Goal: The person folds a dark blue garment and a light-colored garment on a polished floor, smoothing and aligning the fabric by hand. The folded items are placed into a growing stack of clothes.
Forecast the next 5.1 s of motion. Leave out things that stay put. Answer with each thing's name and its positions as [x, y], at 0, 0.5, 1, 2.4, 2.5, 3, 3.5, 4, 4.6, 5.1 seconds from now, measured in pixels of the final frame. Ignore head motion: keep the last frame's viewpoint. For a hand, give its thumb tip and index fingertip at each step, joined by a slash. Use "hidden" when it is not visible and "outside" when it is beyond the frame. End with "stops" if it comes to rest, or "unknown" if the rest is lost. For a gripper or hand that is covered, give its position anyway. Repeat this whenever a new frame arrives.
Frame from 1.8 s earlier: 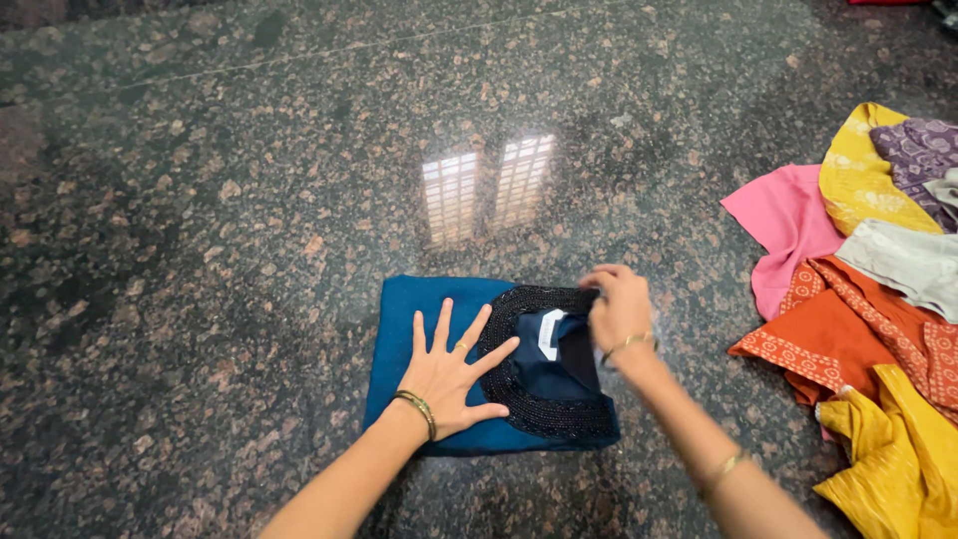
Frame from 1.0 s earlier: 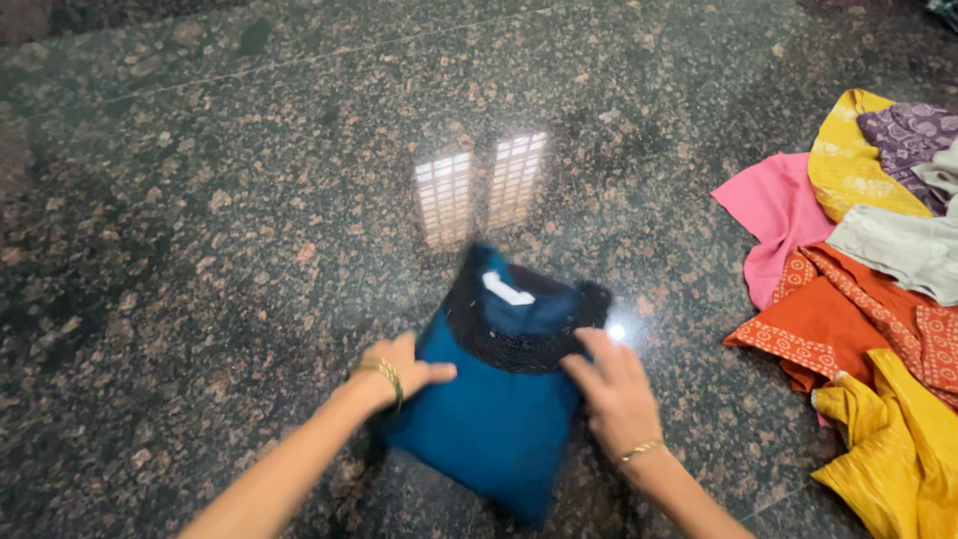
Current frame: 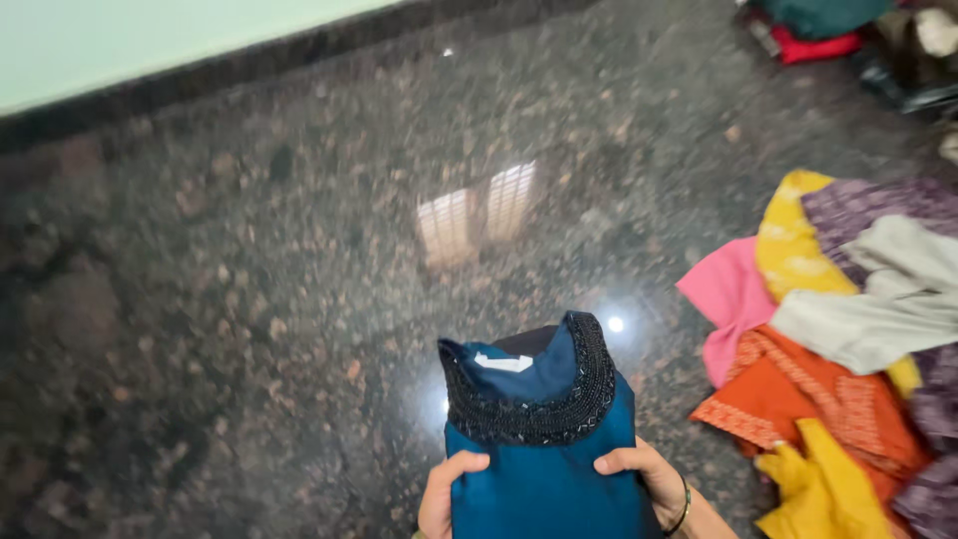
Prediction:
dark blue top with beaded neckline: [539, 449] [936, 260] outside outside outside outside [931, 65] [875, 58] [880, 65] [883, 69]
left hand: [477, 458]/[507, 449] [700, 217]/[731, 232] outside outside outside outside/[893, 181] [859, 77]/[844, 80] [808, 86]/[778, 90] [853, 97]/[830, 94] [882, 243]/[848, 259]
right hand: [604, 468]/[570, 434] [948, 352]/[829, 301] outside outside outside outside [928, 50]/[897, 58] [885, 49]/[862, 44] [859, 86]/[837, 71] [849, 156]/[831, 147]

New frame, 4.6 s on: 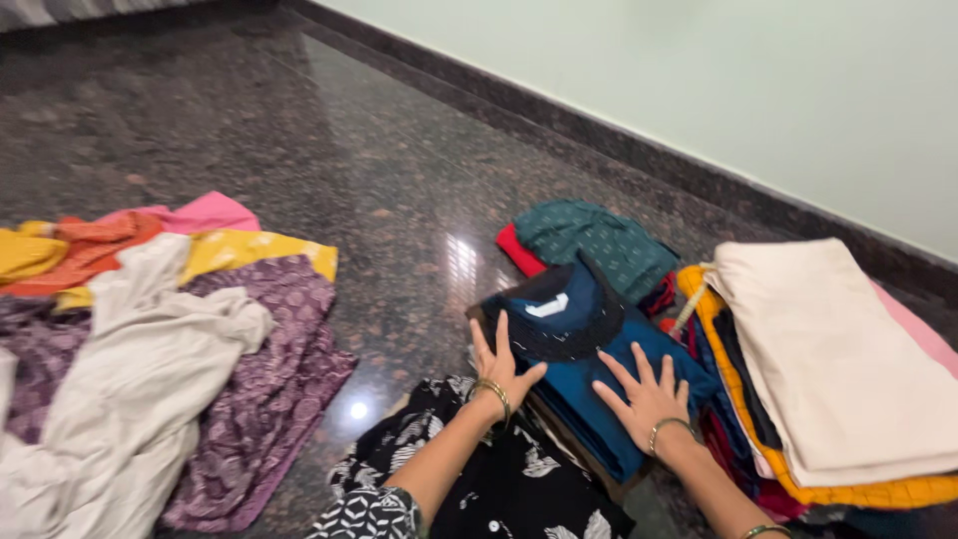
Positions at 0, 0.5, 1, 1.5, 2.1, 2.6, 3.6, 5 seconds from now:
dark blue top with beaded neckline: [587, 352] [589, 365] [589, 365] hidden hidden hidden [649, 377] [660, 390]
light beige pants with lace hem: [150, 367] [150, 367] [125, 413] [126, 420] outside outside outside outside
left hand: [547, 370]/[499, 307] [275, 459]/[238, 405] [94, 497]/[98, 479] [98, 487]/[112, 468] unknown
right hand: [597, 395]/[604, 357] [440, 393]/[440, 359] [339, 462]/[324, 429] [89, 525]/[110, 469] outside unknown

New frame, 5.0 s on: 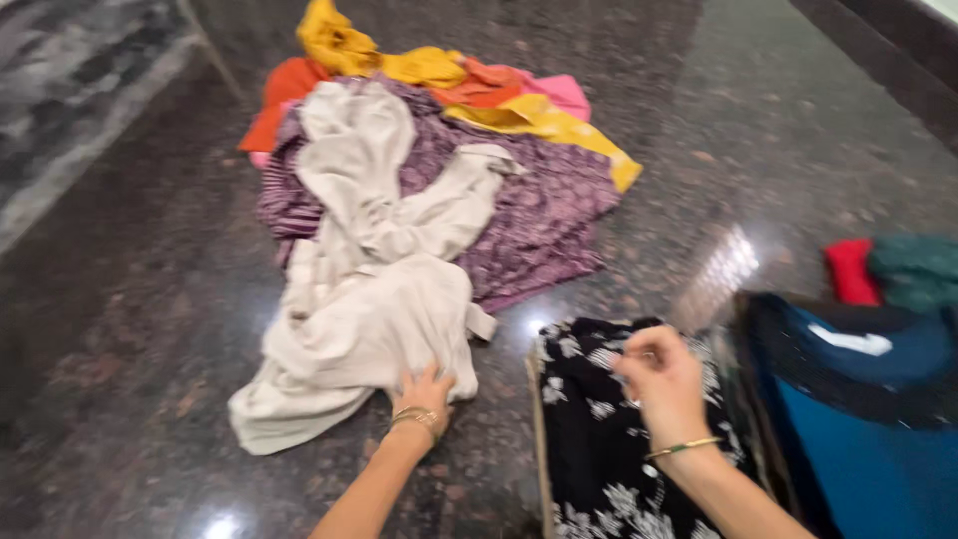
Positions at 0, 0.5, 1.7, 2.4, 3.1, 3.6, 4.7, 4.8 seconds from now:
light beige pants with lace hem: [367, 337] [286, 361] outside outside outside outside outside outside
left hand: [452, 393]/[439, 383] [35, 312]/[65, 273] outside unknown
right hand: [613, 362]/[629, 353] [335, 336]/[331, 317] outside outside outside outside unknown

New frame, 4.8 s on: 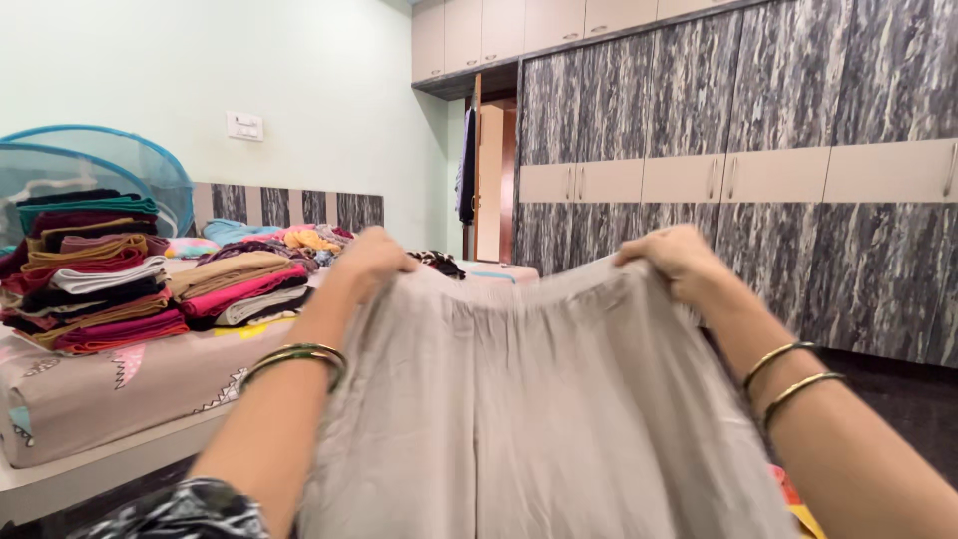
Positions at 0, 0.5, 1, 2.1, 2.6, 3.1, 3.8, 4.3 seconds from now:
light beige pants with lace hem: [539, 412] [527, 360] [505, 361] [549, 373] [466, 391] [201, 419] outside outside
left hand: [417, 263]/[409, 257] [506, 182]/[485, 157] [448, 189]/[439, 163] [453, 401]/[450, 406] [361, 411]/[358, 412] [11, 425]/outside outside outside
right hand: [618, 258]/[624, 256] [527, 157]/[547, 117] [459, 202]/[504, 150] [569, 179]/[617, 160] [479, 193]/[528, 169] [264, 201]/[326, 184] outside outside

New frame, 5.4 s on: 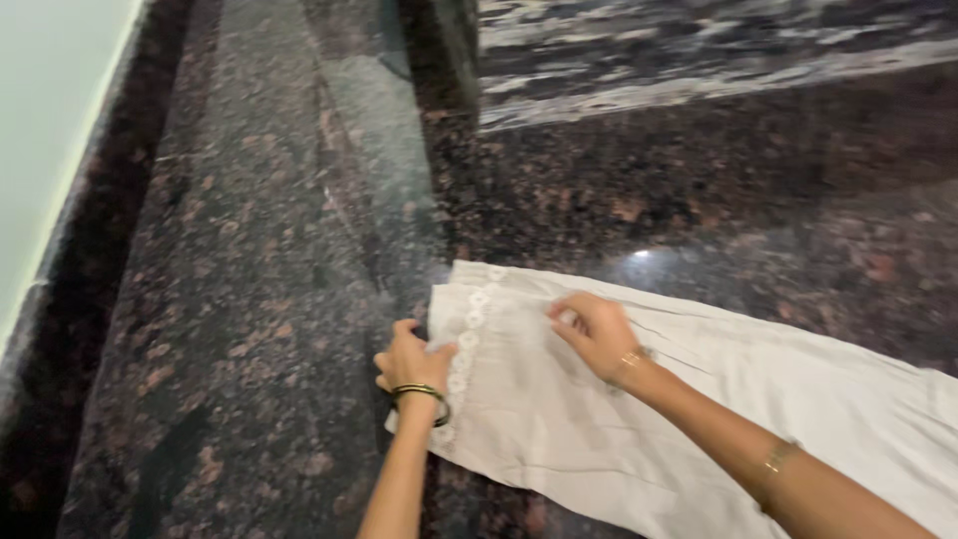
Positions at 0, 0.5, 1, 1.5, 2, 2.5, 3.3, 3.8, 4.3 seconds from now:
light beige pants with lace hem: [689, 419] [648, 387] [654, 382] [648, 377] [642, 380] [666, 387] [653, 426] [644, 430] [743, 491]
left hand: [453, 350]/[420, 328] [458, 347]/[422, 319] [456, 331]/[428, 324] [420, 329]/[386, 318] [433, 361]/[402, 341] [407, 349]/[379, 328] [520, 368]/[511, 316] [415, 353]/[334, 359] [535, 352]/[519, 306]
right hand: [556, 327]/[556, 316] [490, 308]/[490, 288] [483, 273]/[491, 252] [455, 320]/[466, 279] [500, 271]/[506, 258] [453, 353]/[459, 308] [843, 455]/[885, 408] [861, 520]/[878, 488] [753, 505]/[738, 476]

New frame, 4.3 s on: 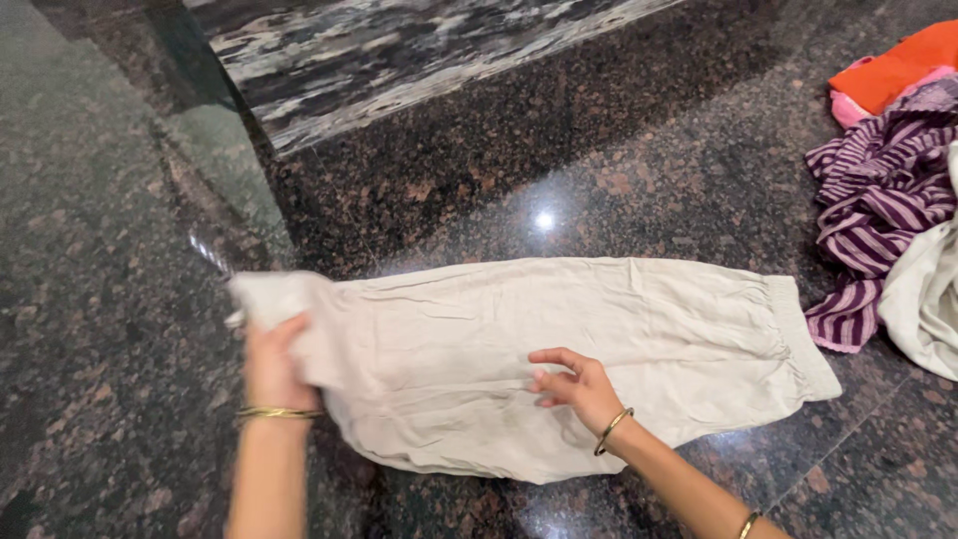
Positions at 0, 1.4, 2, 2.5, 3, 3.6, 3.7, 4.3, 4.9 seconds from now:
light beige pants with lace hem: [524, 367] [653, 376] [662, 368] [667, 365] [646, 410] [680, 407] [676, 411] [820, 496] outside
left hand: [303, 321]/[286, 290] [608, 411]/[589, 360] [554, 294]/[552, 262] [562, 367]/[523, 357] [611, 378]/[604, 343] [673, 461]/[657, 391] [672, 469]/[646, 393] outside/[759, 486] outside/[896, 472]
right hand: [538, 375]/[531, 359] [764, 364]/[784, 307] [763, 288]/[776, 276] [682, 339]/[693, 293] [615, 383]/[605, 356] [718, 398]/[716, 386] [713, 395]/[734, 381] [832, 463]/[854, 472] [891, 495]/[925, 463]

